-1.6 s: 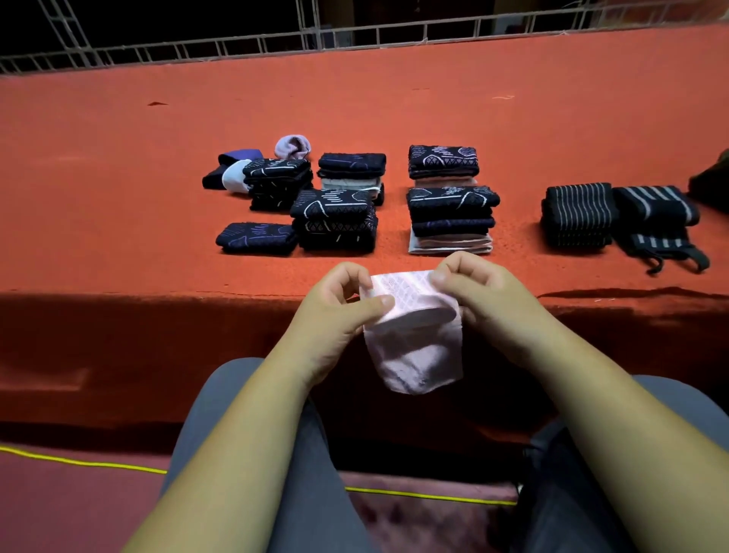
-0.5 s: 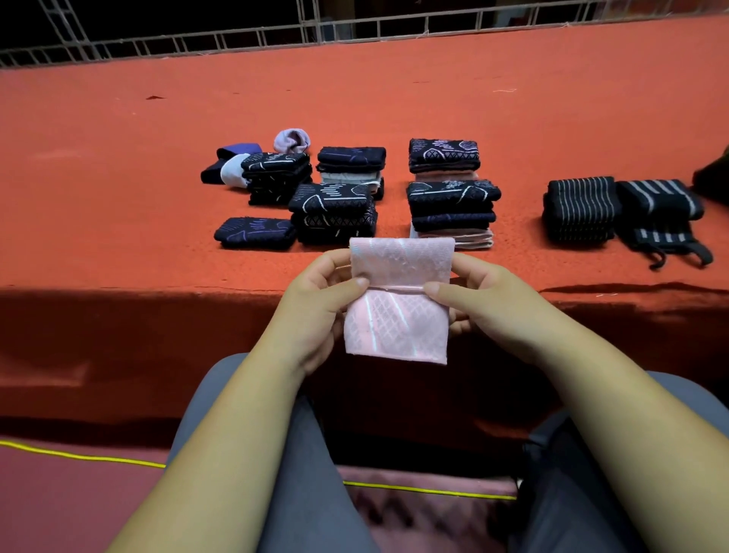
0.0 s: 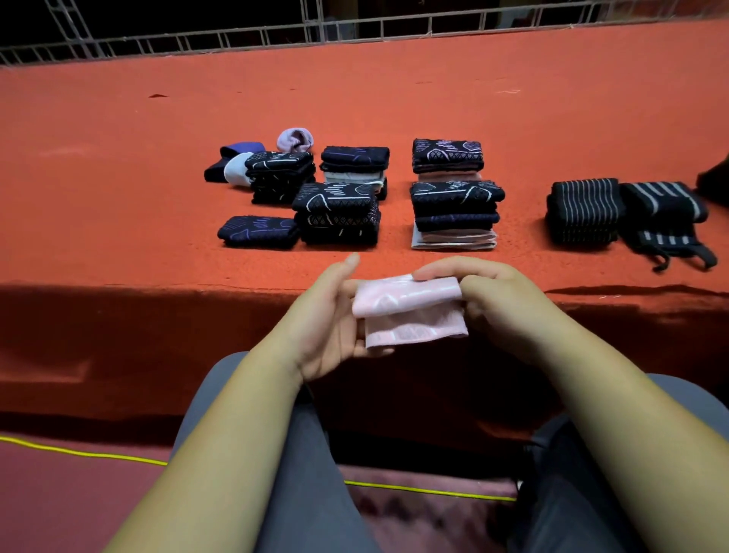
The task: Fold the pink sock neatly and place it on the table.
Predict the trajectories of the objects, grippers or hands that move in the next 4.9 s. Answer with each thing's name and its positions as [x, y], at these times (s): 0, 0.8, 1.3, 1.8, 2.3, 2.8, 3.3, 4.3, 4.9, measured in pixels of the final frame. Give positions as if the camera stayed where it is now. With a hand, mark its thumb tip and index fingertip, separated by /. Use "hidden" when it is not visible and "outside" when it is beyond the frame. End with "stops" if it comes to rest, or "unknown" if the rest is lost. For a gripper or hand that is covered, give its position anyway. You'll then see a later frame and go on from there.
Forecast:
pink sock: [411, 310] [410, 271] [388, 261] [326, 239] [244, 206] [259, 221] stops
white sock: [237, 169] [237, 169] [237, 169] [237, 169] [237, 169] [237, 169] [237, 169] [245, 161] [211, 141]
left hand: [365, 267]/[404, 290] [379, 285]/[377, 272] [362, 279]/[360, 268] [307, 257]/[304, 252] [227, 221]/[213, 217] [242, 225]/[229, 225] [203, 205]/[210, 198] [241, 178]/[244, 174] [181, 135]/[183, 138]
right hand: [458, 296]/[422, 281] [431, 274]/[435, 256] [409, 274]/[407, 257] [358, 257]/[355, 241] [307, 246]/[293, 233] [304, 256]/[290, 255] [312, 245]/[300, 243] stops

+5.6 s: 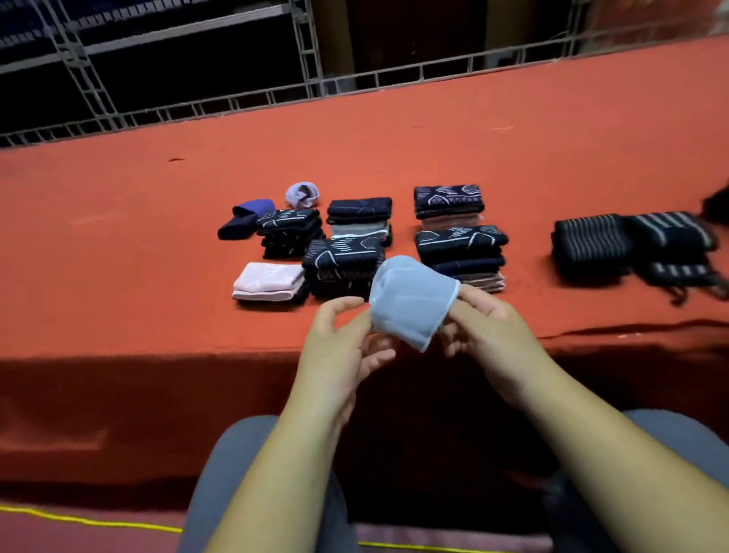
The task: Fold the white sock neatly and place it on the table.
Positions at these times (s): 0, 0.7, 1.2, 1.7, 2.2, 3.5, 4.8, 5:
white sock: [411, 301] [447, 336] [417, 330] [424, 303] [437, 394] [441, 380] [437, 384] [447, 382]
left hand: [376, 313]/[369, 303] [458, 333]/[436, 327] [362, 319]/[370, 335] [344, 297]/[355, 297] [408, 330]/[416, 328] [407, 329]/[410, 346] [409, 336]/[396, 305] [424, 357]/[415, 331]
right hand: [438, 304]/[422, 297] [464, 327]/[459, 330] [472, 304]/[461, 319] [508, 283]/[492, 293] [438, 350]/[439, 347] [446, 343]/[442, 341] [452, 341]/[461, 340] [449, 328]/[487, 338]

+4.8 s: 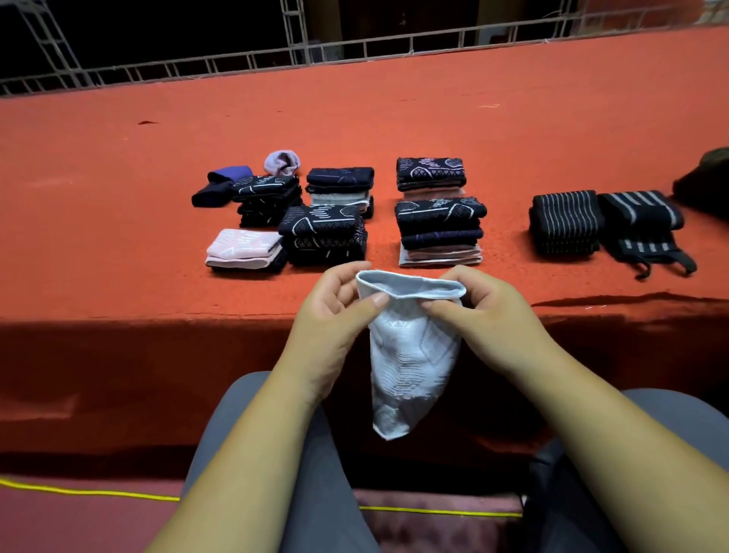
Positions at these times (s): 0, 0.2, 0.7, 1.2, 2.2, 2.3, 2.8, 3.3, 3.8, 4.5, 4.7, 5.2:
white sock: [409, 348] [419, 346] [407, 332] [424, 334] [439, 338] [441, 333] [414, 318] [410, 324] [405, 317] [410, 335] [409, 330] [415, 309]
left hand: [384, 301]/[372, 272] [399, 324]/[390, 298] [366, 280]/[380, 277] [396, 327]/[391, 290] [407, 318]/[406, 305] [407, 332]/[408, 311] [395, 308]/[387, 267] [373, 294]/[379, 273] [362, 290]/[373, 272] [382, 306]/[375, 286] [381, 311]/[366, 269] [387, 308]/[387, 285]
right hand: [426, 307]/[434, 306] [423, 294]/[460, 305] [434, 286]/[424, 286] [432, 293]/[437, 285] [454, 265]/[439, 278] [457, 260]/[443, 277] [443, 289]/[432, 274] [444, 282]/[434, 284] [448, 288]/[432, 272] [435, 304]/[437, 292] [434, 310]/[436, 258] [439, 290]/[429, 287]

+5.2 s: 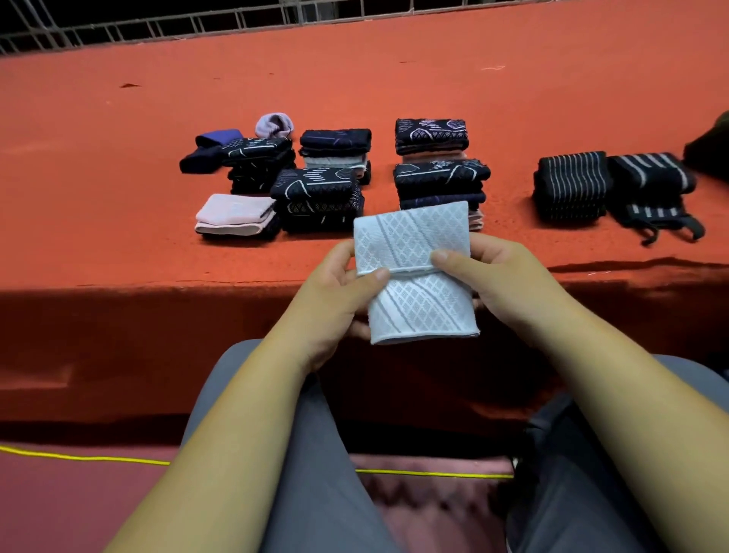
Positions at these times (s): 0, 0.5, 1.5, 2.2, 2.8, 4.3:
white sock: [415, 274] [406, 258] [389, 253] [326, 239] [227, 211] [230, 198]
left hand: [385, 273]/[385, 249] [366, 279]/[373, 243] [360, 256]/[336, 249] [304, 261]/[268, 244] [225, 242]/[197, 209] [202, 181]/[210, 178]
right hand: [439, 253]/[429, 251] [443, 260]/[423, 229] [421, 263]/[430, 258] [368, 256]/[353, 221] [277, 239]/[268, 202] [279, 235]/[264, 223]

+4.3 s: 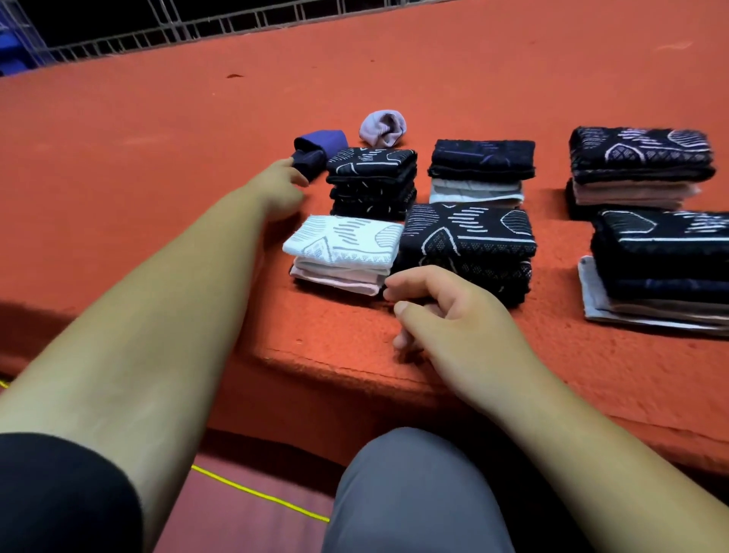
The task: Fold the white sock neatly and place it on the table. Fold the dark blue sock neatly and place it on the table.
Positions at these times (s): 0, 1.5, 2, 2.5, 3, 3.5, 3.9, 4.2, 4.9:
dark blue sock with purple pattern: [317, 152] [453, 315] outside [697, 383] outside outside outside outside outside
left hand: [299, 196]/[308, 192] [390, 247]/[432, 187] outside [459, 330]/[451, 306] [714, 529]/outside [710, 480]/[711, 474] [631, 440]/[656, 493] [617, 418]/[635, 492] [657, 453]/[650, 448]
right hand: [406, 308]/[388, 290] [481, 372]/[474, 369] outside outside outside outside outside outside outside

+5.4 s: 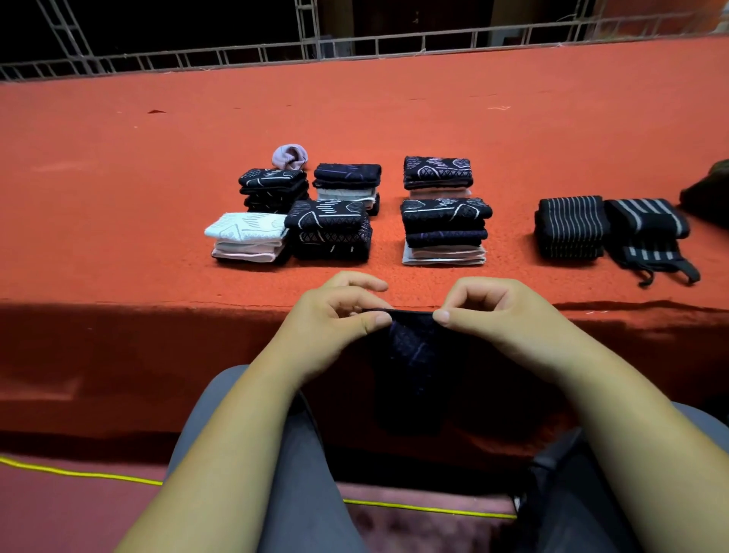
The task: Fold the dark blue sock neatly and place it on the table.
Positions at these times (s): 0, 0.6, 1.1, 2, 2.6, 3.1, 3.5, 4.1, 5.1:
dark blue sock with purple pattern: [411, 367] [428, 370] [393, 341] [402, 334] [401, 328] [397, 321] [399, 333] [400, 324] [400, 316]
left hand: [385, 322]/[388, 313] [392, 313]/[379, 326] [379, 289]/[373, 269] [374, 296]/[381, 292] [378, 317]/[379, 295] [357, 307]/[361, 283] [347, 302]/[357, 290] [382, 313]/[383, 288] [371, 307]/[374, 277]
right hand: [437, 319]/[454, 328] [445, 303]/[451, 307] [435, 296]/[435, 300] [435, 296]/[422, 289] [424, 308]/[416, 282] [439, 306]/[420, 287] [453, 299]/[434, 297] [436, 285]/[433, 269] [427, 310]/[416, 298]

